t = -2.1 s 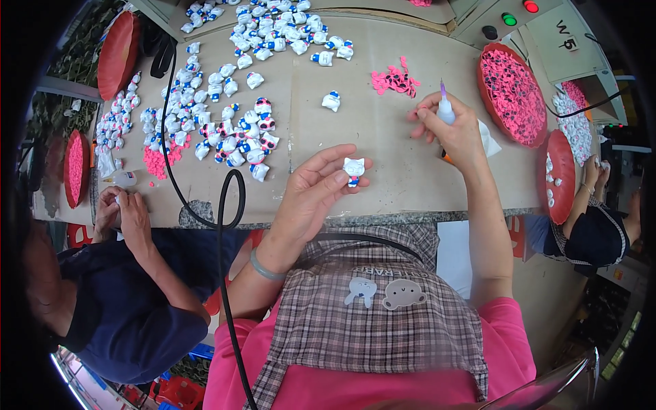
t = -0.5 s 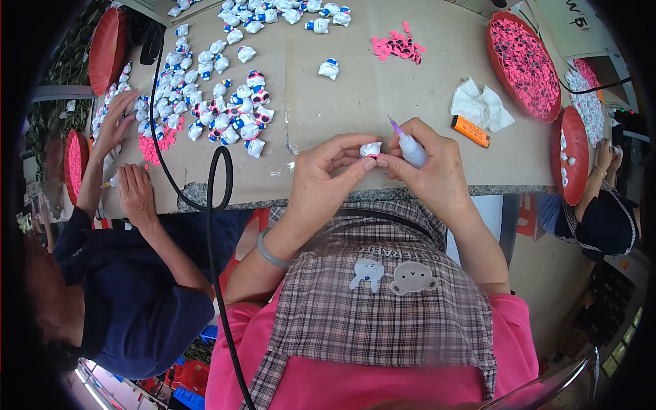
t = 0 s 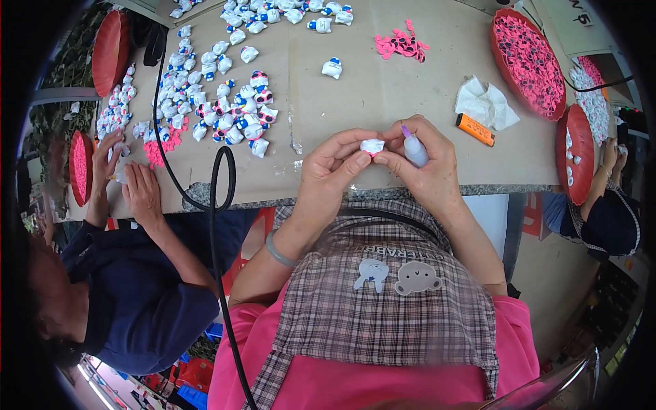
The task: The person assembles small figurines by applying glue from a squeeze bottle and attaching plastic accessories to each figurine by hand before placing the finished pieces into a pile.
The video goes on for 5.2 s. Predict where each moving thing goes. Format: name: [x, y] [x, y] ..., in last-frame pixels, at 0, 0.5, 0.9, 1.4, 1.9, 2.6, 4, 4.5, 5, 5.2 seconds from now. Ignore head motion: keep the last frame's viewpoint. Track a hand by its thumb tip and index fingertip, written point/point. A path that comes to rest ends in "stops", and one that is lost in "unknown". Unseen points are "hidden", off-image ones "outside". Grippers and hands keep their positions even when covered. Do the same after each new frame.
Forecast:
glue squeeze bottle with purple nozzle: [414, 150] [415, 159] [412, 153] [419, 134] [423, 139] [444, 133] [447, 159] [440, 160] stops
white and blue cat figurine: [372, 147] [374, 156] [373, 153] [239, 96] [231, 78] stops
white and blue cat figurine: [332, 68] [332, 68] [332, 68] [332, 68] [332, 68] [363, 142] [369, 145] stops
left hand: [368, 156]/[374, 135] [368, 167]/[373, 144] [368, 160]/[372, 141] [245, 107]/[236, 87] [324, 73]/[331, 55] [352, 132]/[372, 116] [373, 160]/[371, 129] [370, 156]/[367, 126] [373, 159]/[373, 131] [372, 157]/[374, 130]
right hand: [378, 155]/[391, 139] [379, 167]/[379, 150] [377, 163]/[378, 149] [391, 139]/[383, 123] [395, 145]/[389, 126] [435, 137]/[438, 109] [439, 165]/[462, 122] [430, 166]/[453, 122] stops

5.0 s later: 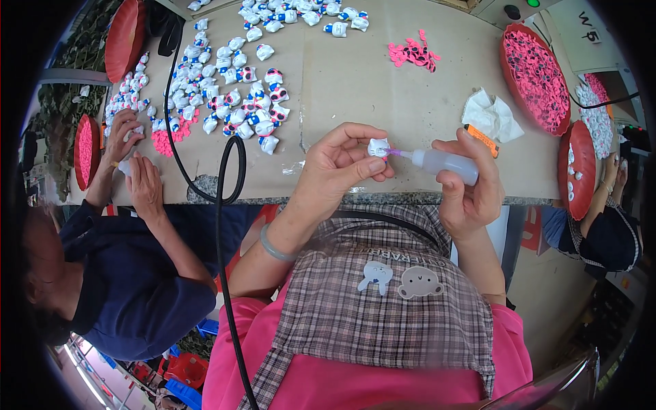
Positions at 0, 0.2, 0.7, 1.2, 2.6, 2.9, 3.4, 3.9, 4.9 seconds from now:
glue squeeze bottle with purple nozzle: [445, 165] [447, 165] [448, 165] [448, 166] [445, 64] [451, 75] [441, 127] [423, 146] [416, 160]
tiny pink toy sunglasses: hidden hidden hidden hidden [433, 67] [436, 82] [406, 133] [388, 158] [383, 166]
left hand: [381, 162]/[382, 136] [380, 161]/[383, 135] [376, 155]/[388, 132] [372, 155]/[384, 131] [371, 155]/[381, 132] [369, 155]/[380, 133] [375, 156]/[379, 129] [382, 164]/[385, 137] [379, 166]/[386, 146]
right hand: [432, 171]/[459, 130] [437, 172]/[462, 132] [438, 173]/[463, 134] [448, 172]/[467, 130] [443, 68]/[439, 59] [447, 83]/[444, 75] [416, 134]/[414, 129] [397, 160]/[401, 150] [390, 167]/[400, 150]

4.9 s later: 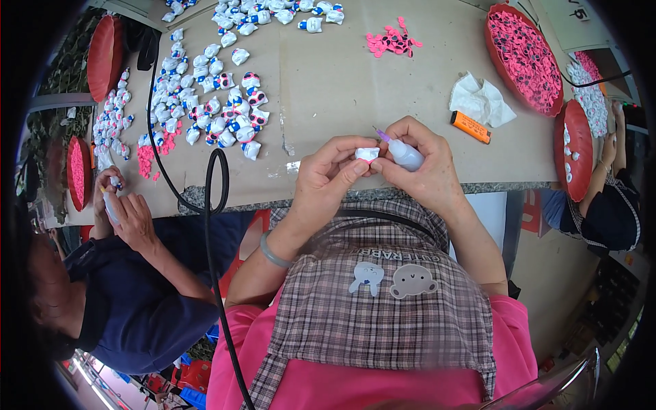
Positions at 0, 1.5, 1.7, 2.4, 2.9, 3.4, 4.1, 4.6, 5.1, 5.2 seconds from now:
glue squeeze bottle with purple nozzle: [404, 154] [412, 137] [410, 136] [421, 135] [437, 137] [443, 131] [451, 152] [444, 162] [439, 164] [438, 164]
white and blue cat figurine: [367, 155] hidden hidden [242, 173] stops
white and blue cat figurine: [311, 25] [311, 25] [311, 25] [341, 76] [369, 150] [364, 144] [371, 151] stops
left hand: [365, 163]/[371, 141] [229, 110]/[220, 92] [274, 69]/[269, 48] [340, 90]/[341, 64] [356, 148]/[366, 130] [359, 150]/[368, 124] [362, 150]/[370, 128] [368, 161]/[367, 136] stops
right hand: [377, 163]/[386, 145] [385, 141]/[382, 131] [384, 139]/[380, 132] [396, 140]/[392, 125] [426, 138]/[430, 116] [436, 133]/[444, 110] [455, 151]/[458, 116] [436, 168]/[456, 131] [430, 170]/[451, 132] unknown

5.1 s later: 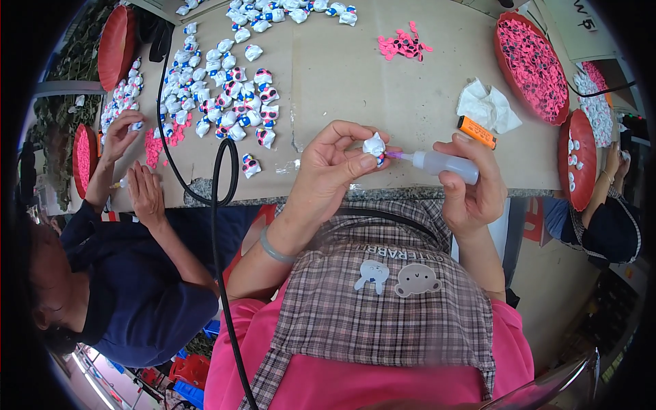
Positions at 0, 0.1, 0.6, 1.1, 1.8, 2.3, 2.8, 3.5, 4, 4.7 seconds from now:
glue squeeze bottle with purple nozzle: [445, 165] [444, 165] [443, 164] [445, 164] [449, 163] [443, 163] [474, 117] [432, 62] [433, 93] [438, 103]
tiny pink toy sunglasses: hidden hidden hidden hidden hidden hidden hidden [417, 62] [419, 96] [423, 110]

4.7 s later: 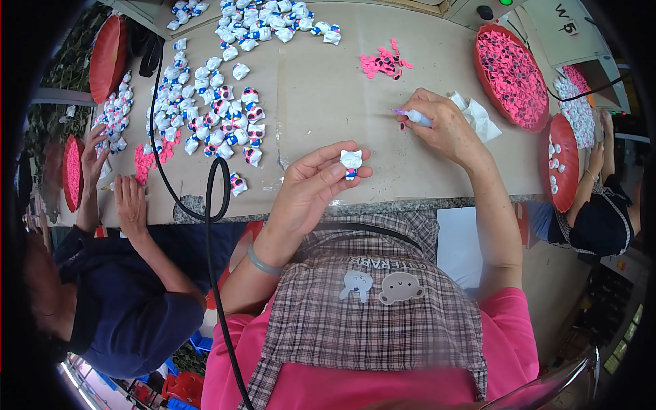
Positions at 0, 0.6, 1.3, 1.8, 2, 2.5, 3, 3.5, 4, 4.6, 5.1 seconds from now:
glue squeeze bottle with purple nozzle: [417, 118] [420, 135] [421, 135] [422, 139] [421, 141] [406, 162] [396, 163] [392, 171] [385, 172] [384, 169] [381, 163]
white and blue cat figurine: [351, 163] [343, 160] [348, 164] [348, 165] [348, 166] [358, 168] [361, 172] [358, 173] [353, 174] [349, 170] [342, 170]
tiny pink toy sunglasses: [403, 125] [400, 138] [404, 141] [404, 144] [402, 142] [367, 173] [365, 177] [361, 180] [356, 179] [353, 177] [349, 175]
right hand: [414, 123]/[408, 112] [417, 138]/[410, 127] [414, 136]/[408, 126] [419, 142]/[408, 131] [418, 144]/[408, 135] [378, 175]/[376, 168] [376, 176]/[383, 159] [375, 179]/[384, 160] [367, 179]/[370, 161] [364, 174]/[366, 160] [363, 172]/[363, 159]

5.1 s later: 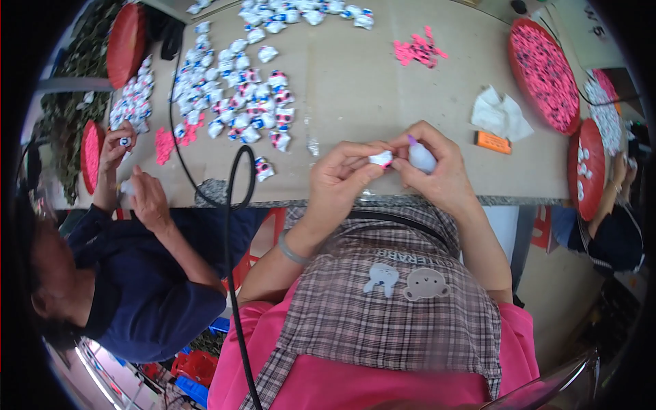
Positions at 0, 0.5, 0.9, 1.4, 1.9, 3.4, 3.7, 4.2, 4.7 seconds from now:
glue squeeze bottle with purple nozzle: [420, 156] [425, 156] [438, 154] [436, 154] [446, 150] [472, 177] [469, 177] [462, 177] [460, 173]
white and blue cat figurine: [364, 19] [364, 19] [364, 19] [375, 15] [384, 88] [400, 158] [397, 157] stops
left hand: [380, 167]/[381, 150] [382, 156]/[383, 141] [246, 98]/[250, 80] [379, 26]/[373, 11] [400, 94]/[400, 82] [395, 168]/[398, 142] [396, 168]/[396, 142] [394, 165]/[391, 138] [392, 164]/[395, 139]
right hand: [401, 162]/[403, 150] [403, 155]/[403, 141] [414, 153]/[413, 145] [412, 154]/[410, 146] [430, 151]/[433, 127] [467, 185]/[488, 147] [469, 187]/[490, 140] [451, 182]/[474, 145] [451, 180]/[474, 142]

